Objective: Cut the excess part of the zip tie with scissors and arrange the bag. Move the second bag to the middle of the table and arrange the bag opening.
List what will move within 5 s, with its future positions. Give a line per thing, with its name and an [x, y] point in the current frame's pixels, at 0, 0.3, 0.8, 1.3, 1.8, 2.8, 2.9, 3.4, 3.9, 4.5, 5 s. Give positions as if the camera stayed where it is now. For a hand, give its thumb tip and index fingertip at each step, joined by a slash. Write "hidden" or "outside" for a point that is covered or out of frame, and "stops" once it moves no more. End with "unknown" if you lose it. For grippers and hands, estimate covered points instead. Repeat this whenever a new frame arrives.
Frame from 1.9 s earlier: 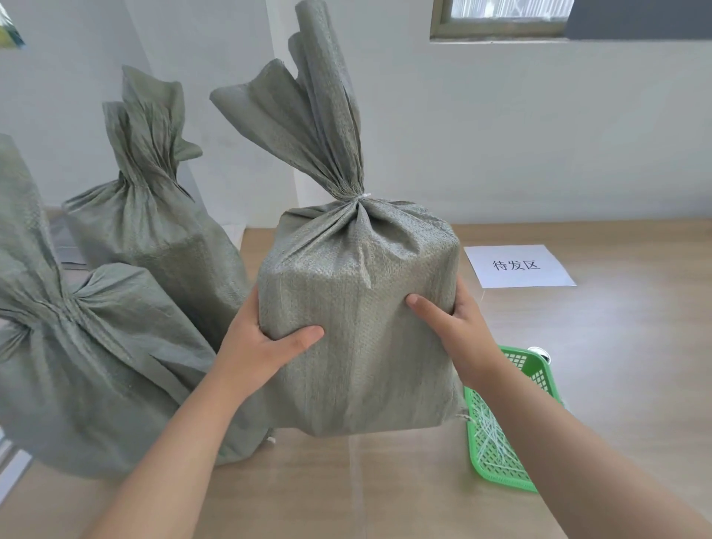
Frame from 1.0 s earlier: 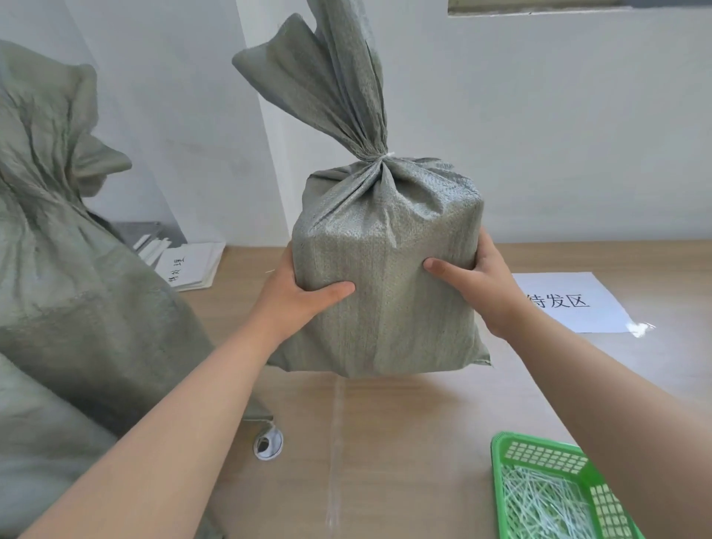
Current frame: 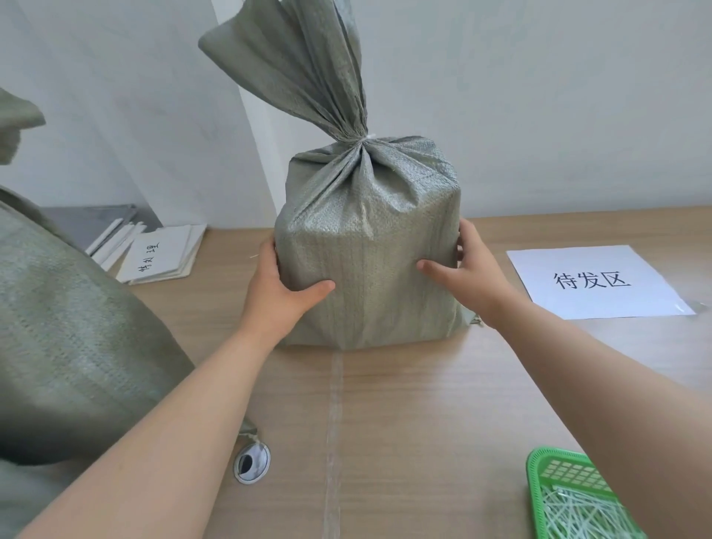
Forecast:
green plastic basket: [578, 506] [578, 506] [578, 506] [578, 506] [578, 506] [578, 506] [578, 506] [578, 506] outside outside outside
short white zip tie offcut: hidden hidden hidden [559, 334] [542, 348] [588, 395] [618, 429] hidden hidden hidden hidden
left hand: [330, 287]/[293, 238] [320, 291]/[274, 239] [425, 361]/[415, 316] [512, 387]/[515, 351] [486, 404]/[498, 377] [511, 432]/[527, 423] [515, 440]/[534, 430] outside outside outside outside
right hand: [421, 262]/[439, 221] [426, 271]/[448, 222] [489, 313]/[507, 264] [567, 352]/[560, 320] [563, 350]/[540, 347] [579, 373]/[578, 378] [591, 393]/[591, 400] outside outside outside outside

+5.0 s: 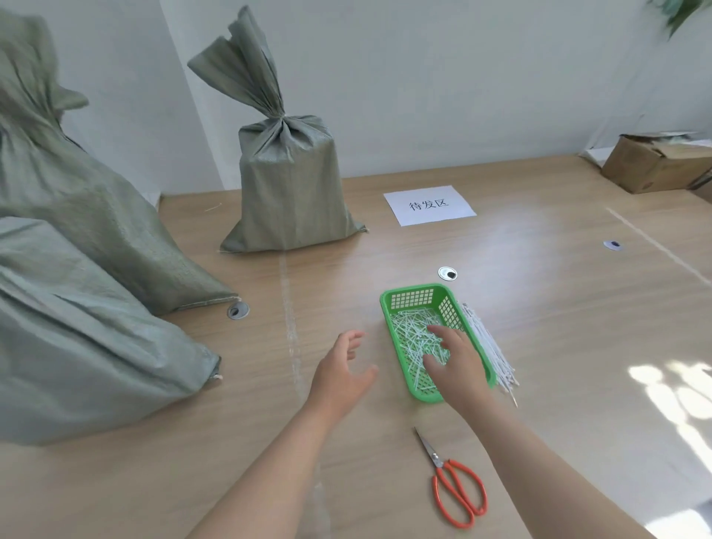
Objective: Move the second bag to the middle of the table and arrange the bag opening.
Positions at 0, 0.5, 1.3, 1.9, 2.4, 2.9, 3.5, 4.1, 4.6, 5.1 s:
gray-green woven sack: [72, 339] [72, 339] [72, 339] [58, 335] [44, 342] [65, 372] [215, 382] [307, 387] [312, 389] [327, 392]
left hand: [375, 370]/[361, 335] [280, 346]/[263, 308] outside outside outside outside [60, 246]/[64, 207] [263, 237]/[283, 206] [275, 242]/[301, 221] [391, 321]/[354, 260]
right hand: [427, 357]/[428, 327] [325, 322]/[320, 291] [39, 280]/[44, 240] outside outside outside [164, 276]/[186, 273] [314, 285]/[318, 255] [288, 286]/[295, 258] [315, 248]/[308, 233]

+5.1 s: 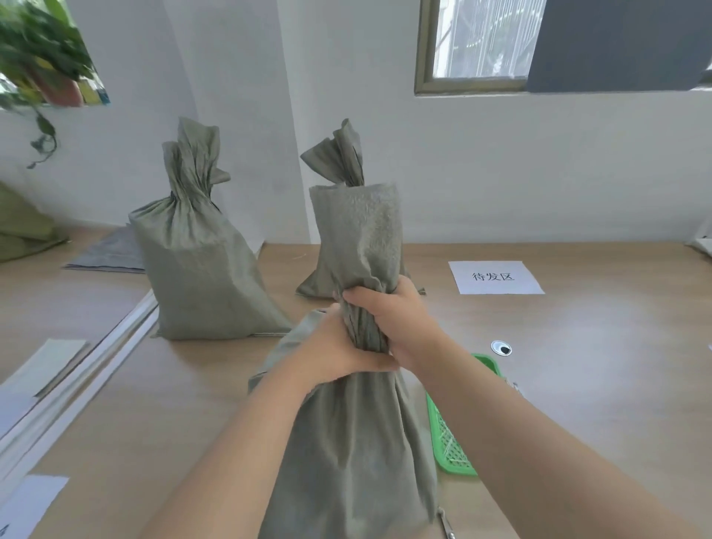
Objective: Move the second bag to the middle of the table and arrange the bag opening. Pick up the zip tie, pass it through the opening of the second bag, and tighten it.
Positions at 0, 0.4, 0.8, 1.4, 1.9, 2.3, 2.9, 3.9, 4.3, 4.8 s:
gray-green woven sack: [350, 428] [343, 418] [338, 416] [343, 420] [363, 410] [370, 397] [371, 388] [355, 399] [341, 408] [330, 415]
white zip tie: hidden hidden hidden hidden hidden hidden hidden [513, 383] [440, 304] [392, 316]
left hand: [400, 365]/[382, 313] [365, 345]/[350, 353] [352, 348]/[348, 354] [386, 335]/[384, 327] [407, 322]/[395, 317] [409, 320]/[395, 321] [405, 319]/[392, 321] [387, 306]/[363, 327] [379, 312]/[368, 320] [363, 305]/[352, 296]
right hand: [347, 297]/[345, 286] [332, 293]/[338, 291] [327, 294]/[351, 299] [357, 324]/[355, 305] [488, 385]/[491, 374] [545, 457]/[539, 442] [545, 465]/[534, 462] [520, 387]/[513, 387] [439, 329]/[435, 326] [354, 322]/[353, 317]

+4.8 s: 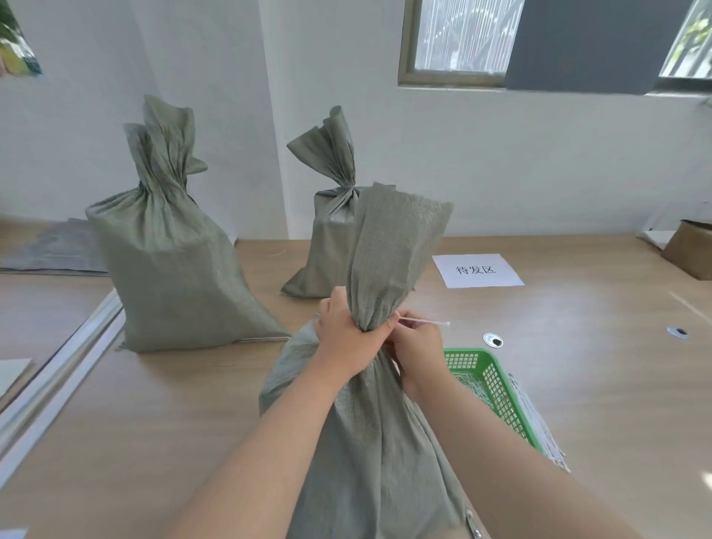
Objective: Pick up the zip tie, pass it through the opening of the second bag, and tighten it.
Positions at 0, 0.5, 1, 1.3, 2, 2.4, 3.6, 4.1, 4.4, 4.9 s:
gray-green woven sack: [367, 433] [364, 439] [370, 426] [372, 429] [368, 437] [364, 434] [368, 429] [364, 427] [360, 430] [351, 440]
white zip tie: [418, 320] [404, 331] [402, 320] [400, 323] [376, 346] [375, 344] [384, 350] [381, 342] [379, 343] [376, 347]
left hand: [398, 311]/[374, 300] [381, 314]/[370, 321] [380, 316]/[371, 333] [385, 320]/[370, 315] [371, 331]/[358, 340] [383, 330]/[363, 320] [391, 356]/[354, 338] [386, 327]/[375, 337] [372, 339]/[364, 340] [369, 340]/[366, 341]
right hand: [378, 327]/[376, 322] [359, 342]/[355, 342] [393, 322]/[393, 325] [412, 320]/[412, 322] [377, 340]/[368, 344] [381, 345]/[373, 346] [386, 353]/[375, 356] [388, 346]/[383, 344] [380, 358]/[368, 359] [360, 355]/[365, 366]

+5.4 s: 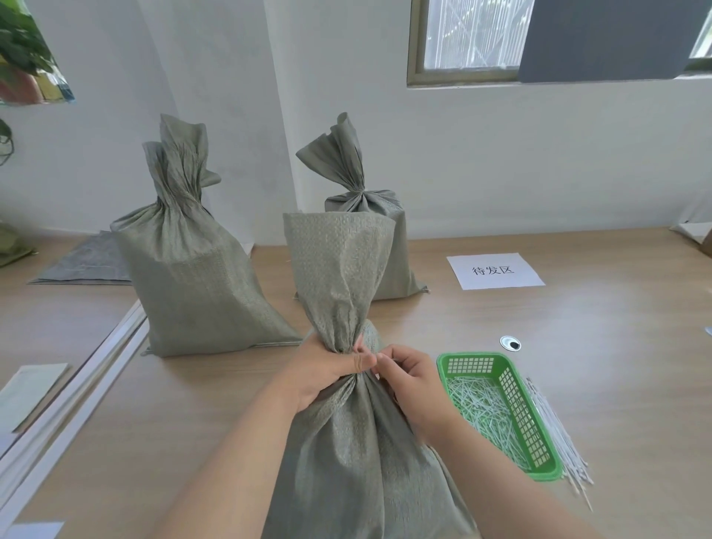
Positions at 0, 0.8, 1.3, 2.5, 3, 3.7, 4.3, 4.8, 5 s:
left hand: [384, 364]/[362, 356] [376, 347]/[375, 349] [374, 350]/[371, 352] [371, 354]/[365, 350] [374, 354]/[368, 349] [383, 367]/[374, 361] [375, 375]/[360, 369] [371, 371]/[365, 369] [377, 373]/[372, 360]
right hand: [373, 355]/[376, 375] [381, 364]/[374, 357] [375, 359]/[372, 354] [374, 354]/[364, 355] [379, 351]/[371, 353] [378, 363]/[381, 371] [382, 369]/[386, 378] [383, 367]/[379, 366] [375, 371]/[370, 374]

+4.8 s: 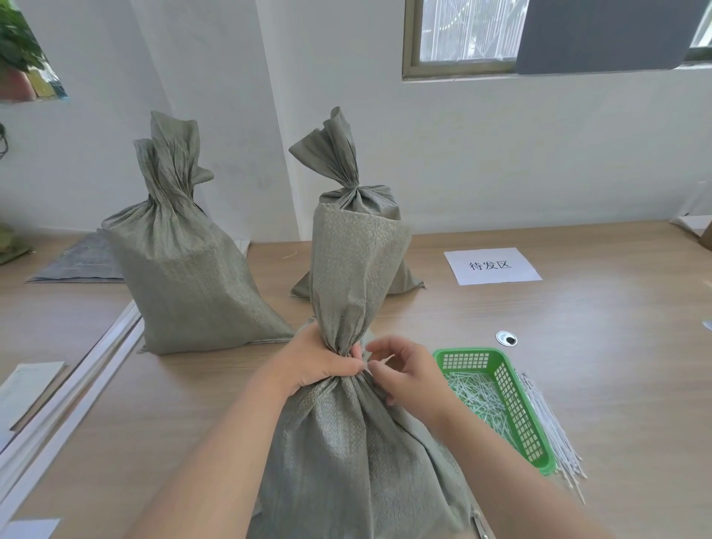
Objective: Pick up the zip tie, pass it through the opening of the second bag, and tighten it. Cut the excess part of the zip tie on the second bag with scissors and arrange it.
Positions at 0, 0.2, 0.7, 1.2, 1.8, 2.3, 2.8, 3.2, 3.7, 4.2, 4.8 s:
gray-green woven sack: [350, 439] [348, 439] [351, 440] [349, 442] [349, 450] [344, 452] [340, 450] [356, 454] [363, 449] [353, 443] [356, 449]
white zip tie: [366, 362] [363, 364] [372, 361] [358, 364] [353, 372] [357, 376] [361, 370] [375, 369] stops
red-handled scissors: [481, 527] [481, 527] [481, 527] [481, 527] [481, 527] [481, 527] [481, 527] [481, 527] [481, 527] outside outside
left hand: [360, 368]/[353, 366] [366, 371]/[361, 357] [354, 368]/[336, 367] [349, 369]/[345, 365] [350, 374]/[350, 365] [353, 378]/[354, 368] [349, 371]/[351, 362] [353, 369]/[347, 363] [354, 369]/[338, 376] [347, 367]/[330, 380] [349, 371]/[342, 368]
right hand: [372, 364]/[368, 363] [364, 368]/[358, 371] [392, 361]/[390, 366] [372, 363]/[365, 369] [357, 372]/[364, 373] [363, 374]/[375, 381] [399, 401]/[407, 374] [447, 467]/[453, 439] outside/[468, 513] outside outside

